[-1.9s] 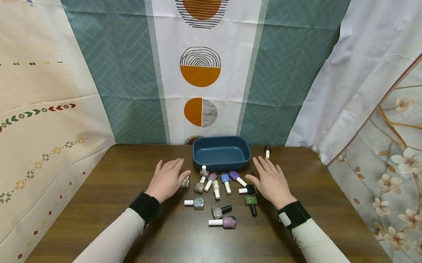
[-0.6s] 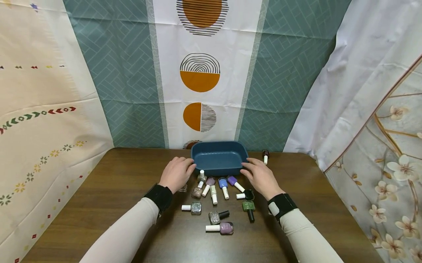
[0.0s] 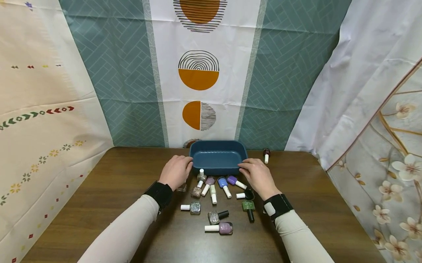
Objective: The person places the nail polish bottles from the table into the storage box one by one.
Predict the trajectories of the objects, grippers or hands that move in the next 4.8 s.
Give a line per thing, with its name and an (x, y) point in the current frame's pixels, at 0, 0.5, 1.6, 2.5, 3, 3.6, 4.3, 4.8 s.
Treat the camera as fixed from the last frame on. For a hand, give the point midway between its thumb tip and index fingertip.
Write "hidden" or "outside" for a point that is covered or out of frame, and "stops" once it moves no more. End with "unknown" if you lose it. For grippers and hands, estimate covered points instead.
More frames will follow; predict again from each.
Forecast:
left hand: (190, 162) (187, 161) (186, 162) (183, 177) (184, 192) (183, 199) (185, 208) (184, 210)

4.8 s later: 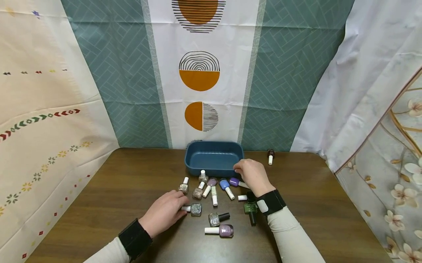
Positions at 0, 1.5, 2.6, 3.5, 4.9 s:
silver-blue glitter nail polish with white cap: (193, 209) (193, 202) (200, 165) (205, 158) (207, 162)
left hand: (184, 211) (184, 204) (192, 168) (197, 160) (200, 162)

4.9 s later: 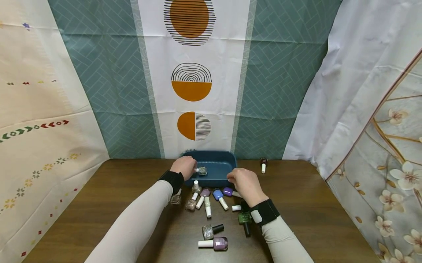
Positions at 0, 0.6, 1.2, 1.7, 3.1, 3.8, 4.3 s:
left hand: (194, 171) (194, 173) (192, 174) (193, 169) (192, 172) (197, 195) (201, 213)

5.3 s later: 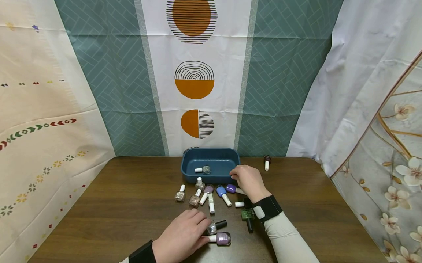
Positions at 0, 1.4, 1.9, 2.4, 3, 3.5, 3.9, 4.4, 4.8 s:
mauve nail polish with white cap: (218, 239) (218, 239) (218, 239) (220, 239) (220, 229) (217, 209) (215, 192) (213, 181) (211, 173)
left hand: (208, 234) (204, 241) (205, 239) (206, 238) (204, 228) (201, 209) (200, 194) (198, 184) (196, 176)

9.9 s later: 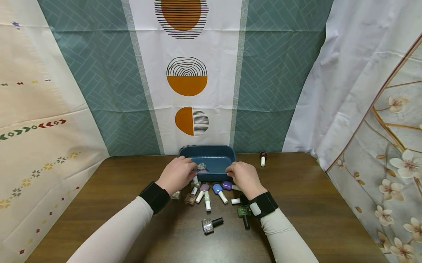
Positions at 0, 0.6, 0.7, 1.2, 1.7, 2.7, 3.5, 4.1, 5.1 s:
small clear glitter nail polish with white cap: (196, 182) (196, 182) (196, 182) (196, 183) (196, 184) (197, 180) (193, 162) (190, 157) (187, 158)
left hand: (194, 174) (194, 179) (194, 180) (194, 182) (193, 184) (193, 182) (190, 163) (186, 158) (185, 156)

